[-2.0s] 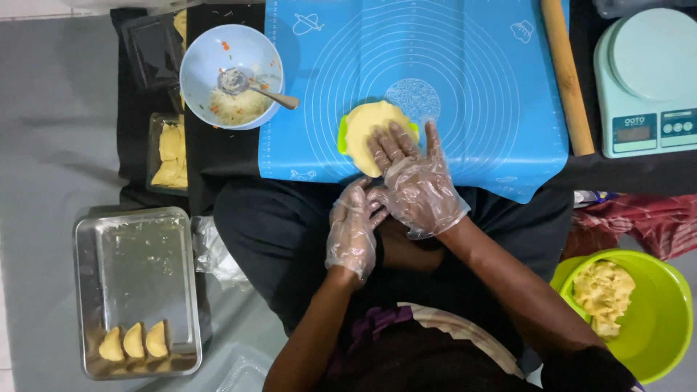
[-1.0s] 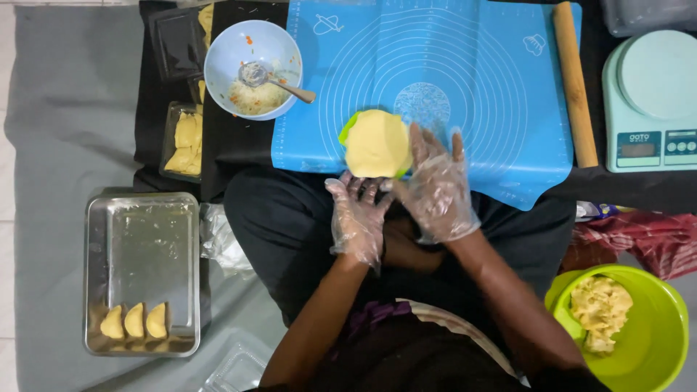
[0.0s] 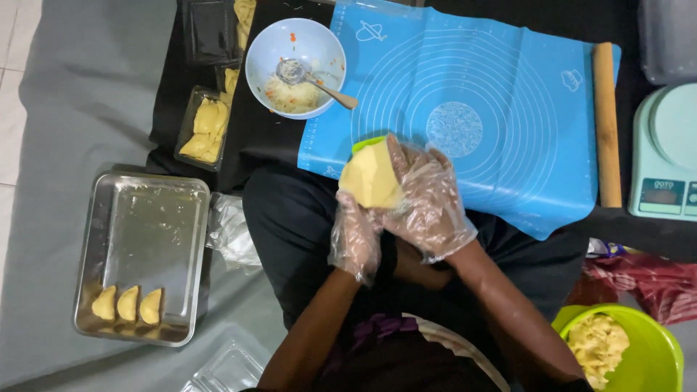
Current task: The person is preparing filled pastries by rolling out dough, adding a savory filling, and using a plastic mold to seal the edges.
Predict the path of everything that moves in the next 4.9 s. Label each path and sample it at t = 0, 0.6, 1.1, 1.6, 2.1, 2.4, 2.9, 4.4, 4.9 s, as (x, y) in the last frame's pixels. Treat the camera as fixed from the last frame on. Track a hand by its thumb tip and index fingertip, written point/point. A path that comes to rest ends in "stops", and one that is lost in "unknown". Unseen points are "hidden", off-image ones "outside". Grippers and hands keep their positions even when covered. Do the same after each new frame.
green plastic dumpling mold: (374, 172) (327, 189) (287, 179) (286, 176) (292, 172) stops
round yellow dough wrapper: (371, 176) (325, 188) (282, 176) (281, 172) (288, 168) stops
metal spoon: (313, 81) (313, 81) (321, 84) (320, 117) (338, 124) (338, 126) (343, 127) (336, 121) (343, 100)
left hand: (345, 182)/(368, 186) (328, 215)/(303, 187) (255, 180)/(268, 177) (248, 177)/(258, 165) (259, 177)/(269, 156) (259, 179)/(273, 157) (257, 179)/(270, 155) (239, 176)/(270, 145) (238, 174)/(271, 143)
right hand: (372, 218)/(388, 135) (320, 115)/(344, 77) (321, 92)/(319, 73) (315, 116)/(300, 110) (337, 116)/(341, 110) (333, 111)/(355, 112) (343, 105)/(363, 117) (329, 108)/(340, 101) (338, 90)/(348, 93)

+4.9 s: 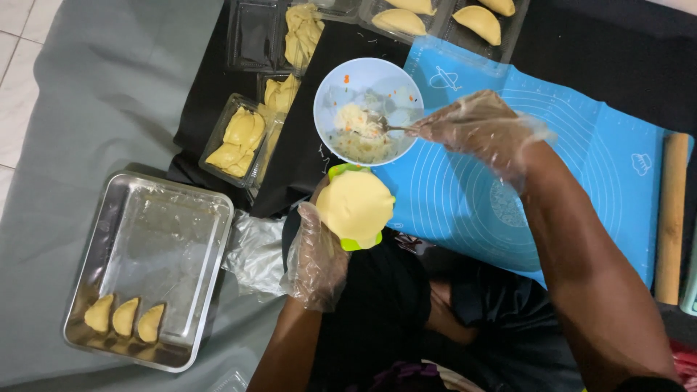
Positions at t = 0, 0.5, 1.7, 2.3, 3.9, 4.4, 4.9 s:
round yellow dough wrapper: (355, 207) (356, 206) (361, 212) (364, 218) (360, 214) (359, 216) (362, 220)
metal spoon: (393, 127) (381, 150) (392, 141) (385, 151) (424, 150) (383, 151) (392, 153)
right hand: (413, 130)/(418, 132) (420, 159)/(423, 143) (420, 133)/(424, 136) (415, 162)/(415, 148) (469, 182)/(468, 180) (418, 130)/(430, 146) (418, 140)/(443, 143)

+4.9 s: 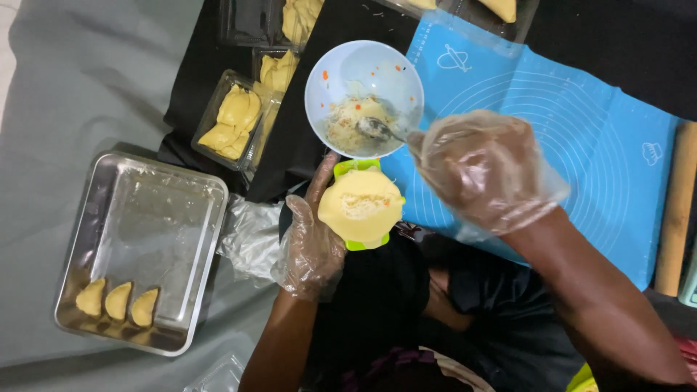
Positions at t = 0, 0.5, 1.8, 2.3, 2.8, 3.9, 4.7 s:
green plastic dumpling mold: (362, 205) (367, 207) (365, 211) (360, 202) (368, 207) (384, 223) (455, 272)
round yellow dough wrapper: (362, 206) (367, 209) (365, 212) (360, 203) (368, 209) (384, 224) (464, 275)
metal spoon: (393, 134) (386, 142) (408, 162) (407, 185) (412, 188) (403, 115) (375, 74)
left hand: (295, 200)/(337, 157) (311, 198)/(341, 151) (320, 199)/(344, 166) (288, 192)/(334, 161) (300, 195)/(346, 168) (319, 203)/(368, 180) (430, 232)/(464, 224)
right hand: (420, 120)/(449, 122) (433, 150)/(420, 139) (444, 165)/(450, 157) (477, 195)/(446, 183) (456, 198)/(479, 210) (442, 143)/(442, 131) (475, 232)/(470, 224)

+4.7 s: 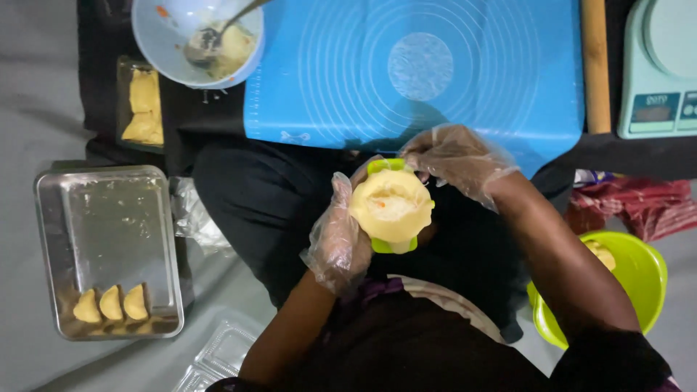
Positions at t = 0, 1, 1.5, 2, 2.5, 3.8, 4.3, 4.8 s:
green plastic dumpling mold: (391, 206) (389, 201) (391, 193) (423, 187) (433, 185) outside (533, 58) (540, 64)
round yellow dough wrapper: (391, 206) (389, 203) (390, 194) (423, 194) (433, 197) outside (509, 18) (538, 74)
left hand: (337, 174)/(379, 153) (334, 177)/(373, 170) (332, 171)/(374, 160) (427, 208)/(424, 157) (428, 213)/(434, 171) outside (525, 38)/(519, 26) (521, 44)/(511, 28)
right hand: (402, 157)/(404, 151) (408, 230)/(394, 182) (396, 218)/(398, 178) (432, 200)/(425, 167) (432, 216)/(425, 157) (472, 11)/outside (558, 52)/(546, 57) (542, 68)/(546, 62)

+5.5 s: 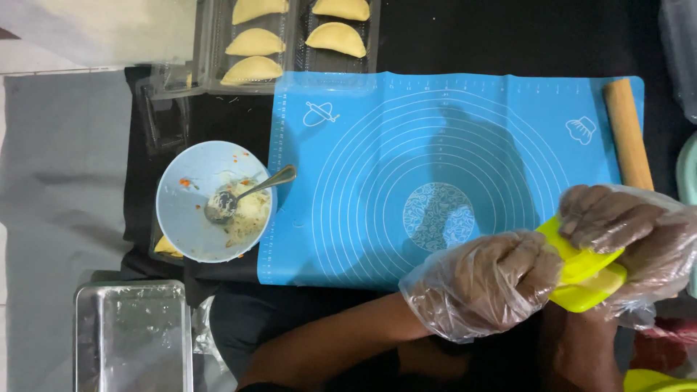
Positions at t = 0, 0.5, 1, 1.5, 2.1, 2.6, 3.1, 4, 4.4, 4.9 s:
green plastic dumpling mold: (583, 267) (566, 255) (552, 244) (559, 242) (546, 241) (525, 239) (517, 241) (459, 200) (450, 263) (440, 235)
round yellow dough wrapper: (597, 280) (563, 262) (547, 251) (556, 254) (548, 247) (526, 245) (524, 235) (453, 212) (452, 269) (479, 257)
left hand: (552, 260)/(548, 249) (547, 270)/(548, 234) (557, 265)/(555, 219) (553, 262)/(539, 204) (543, 234)/(530, 193) (517, 228)/(507, 194) (496, 241)/(488, 208) (489, 259)/(466, 151) (482, 292)/(471, 230) (465, 237)/(435, 217)
right hand: (657, 242)/(592, 228) (673, 207)/(596, 235) (672, 193)/(573, 218) (676, 189)/(571, 210) (674, 191)/(553, 201) (629, 189)/(554, 201) (600, 178)/(527, 189) (484, 208)/(449, 212) (455, 240)/(422, 250) (453, 230)/(446, 206)

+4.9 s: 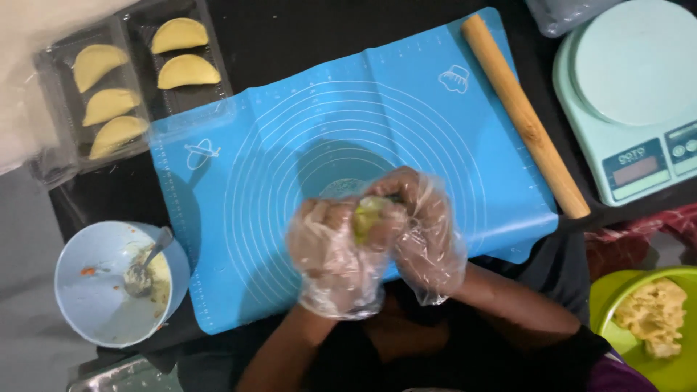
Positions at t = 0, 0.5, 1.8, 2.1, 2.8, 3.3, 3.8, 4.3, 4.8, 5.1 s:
green plastic dumpling mold: (367, 221) (427, 217) (427, 213) (417, 198) (333, 175) (335, 173) (341, 178) (339, 179) (357, 195) (363, 215)
round yellow dough wrapper: (404, 233) (429, 214) (427, 212) (415, 198) (349, 165) (348, 156) (355, 158) (354, 163) (377, 178) (384, 202)
left hand: (394, 215)/(367, 202) (445, 235)/(429, 199) (440, 230)/(418, 189) (422, 220)/(397, 186) (323, 185)/(323, 158) (325, 170)/(323, 153) (333, 172)/(332, 158) (322, 180)/(337, 162) (350, 212)/(349, 186) (353, 214)/(365, 189)
right hand: (365, 216)/(365, 191) (419, 186)/(413, 181) (507, 134)/(471, 150) (496, 135)/(458, 149) (411, 194)/(415, 159) (381, 219)/(385, 184) (395, 204)/(399, 193) (373, 233)/(380, 183) (414, 181)/(418, 171) (397, 242)/(389, 179)

